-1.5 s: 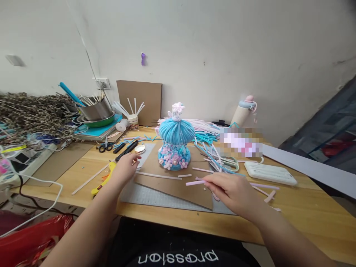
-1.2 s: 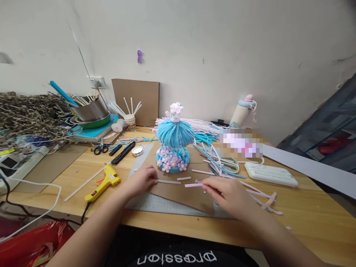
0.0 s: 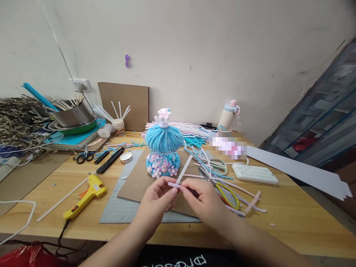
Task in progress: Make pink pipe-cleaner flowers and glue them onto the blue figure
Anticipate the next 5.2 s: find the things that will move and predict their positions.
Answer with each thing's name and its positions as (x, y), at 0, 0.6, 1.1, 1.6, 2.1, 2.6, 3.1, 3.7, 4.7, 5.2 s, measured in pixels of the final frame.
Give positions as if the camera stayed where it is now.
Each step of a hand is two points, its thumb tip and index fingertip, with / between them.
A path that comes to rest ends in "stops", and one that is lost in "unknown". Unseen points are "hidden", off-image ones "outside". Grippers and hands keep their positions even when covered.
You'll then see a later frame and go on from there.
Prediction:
pink pipe cleaner: (178, 186) (191, 166) (182, 177) (185, 188) (181, 177) (185, 191) (183, 180) (186, 190) (184, 183) (183, 182)
long translucent glue stick: (177, 184) (186, 173) (182, 178) (184, 189) (185, 191) (186, 192) (182, 181) hidden hidden (175, 187)
left hand: (180, 187)/(177, 185) (189, 173)/(190, 170) (185, 177)/(185, 181) (187, 186)/(180, 190) (181, 179)/(179, 183) (187, 190)/(180, 193) (184, 178)/(178, 183) (187, 190)/(179, 194) (184, 181)/(177, 186) (180, 182)/(179, 186)
right hand: (181, 187)/(180, 197) (192, 167)/(191, 176) (184, 179)/(184, 189) (187, 187)/(190, 194) (187, 182)/(188, 187) (186, 190)/(188, 193) (190, 189)/(184, 188) (192, 191)/(192, 192) (191, 183)/(192, 186) (186, 183)/(183, 180)

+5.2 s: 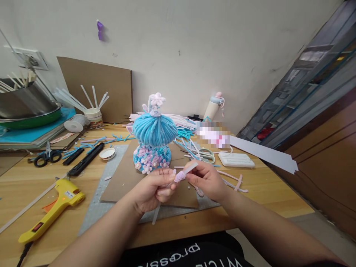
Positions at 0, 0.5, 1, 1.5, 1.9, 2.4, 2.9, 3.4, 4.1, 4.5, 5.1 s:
pink pipe cleaner: (181, 177) (182, 175) (176, 172) (175, 173) (176, 172) (176, 172) (178, 172) (181, 175) (189, 177) (202, 180) (191, 169)
long translucent glue stick: (172, 182) (172, 189) (162, 200) (163, 205) (167, 200) (167, 203) (169, 197) (171, 191) (179, 182) (137, 187) (131, 191)
left hand: (178, 176)/(177, 181) (180, 173)/(180, 183) (178, 171)/(175, 173) (177, 171)/(173, 173) (182, 174)/(177, 174) (179, 170)/(175, 173) (183, 175)/(177, 174) (186, 178)/(181, 177) (183, 185)/(177, 188) (137, 188)/(136, 194) (183, 167)/(181, 170)
right hand: (184, 177)/(180, 174) (185, 178)/(183, 184) (179, 178)/(179, 177) (182, 178)/(175, 172) (178, 173)/(182, 182) (182, 177)/(178, 176) (180, 175)/(183, 179) (181, 179)/(182, 183) (182, 179)/(184, 178) (191, 169)/(181, 169) (181, 168)/(177, 167)

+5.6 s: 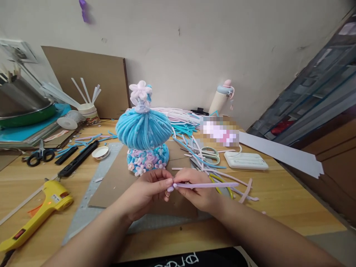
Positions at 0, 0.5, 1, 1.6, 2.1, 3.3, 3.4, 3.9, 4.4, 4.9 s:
pink pipe cleaner: (192, 185) (191, 191) (191, 183) (189, 180) (190, 185) (179, 178) (179, 180) (175, 176) (175, 180) (181, 185)
left hand: (175, 179)/(174, 181) (175, 182)/(176, 183) (177, 181)/(175, 181) (175, 177)/(173, 179) (174, 181)/(174, 184) (172, 177)/(175, 173) (173, 179)/(177, 175) (176, 182)/(175, 169) (176, 181)/(173, 175) (179, 187)/(181, 186)
right hand: (178, 187)/(173, 186) (179, 187)/(173, 187) (176, 183)/(178, 186) (174, 180)/(177, 181) (177, 189)/(175, 190) (185, 178)/(192, 184) (185, 180)/(192, 185) (179, 175)/(184, 182) (184, 183)/(190, 188) (183, 184)/(189, 190)

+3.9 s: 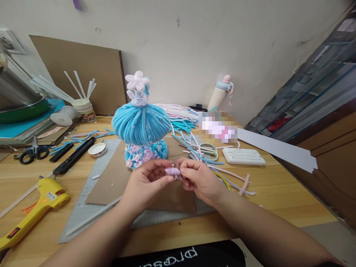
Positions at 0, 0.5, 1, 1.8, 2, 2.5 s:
pink pipe cleaner: (174, 172) (174, 176) (180, 180) (174, 180) (174, 175) (166, 167)
left hand: (175, 177)/(174, 165) (175, 177)/(172, 171) (178, 183)/(179, 182) (176, 179)/(174, 177) (173, 174)/(173, 168) (172, 171)/(169, 168)
right hand: (178, 171)/(183, 178) (182, 179)/(189, 184) (182, 180)/(188, 186) (174, 173)/(178, 178) (179, 164)/(177, 168) (175, 170)/(177, 181)

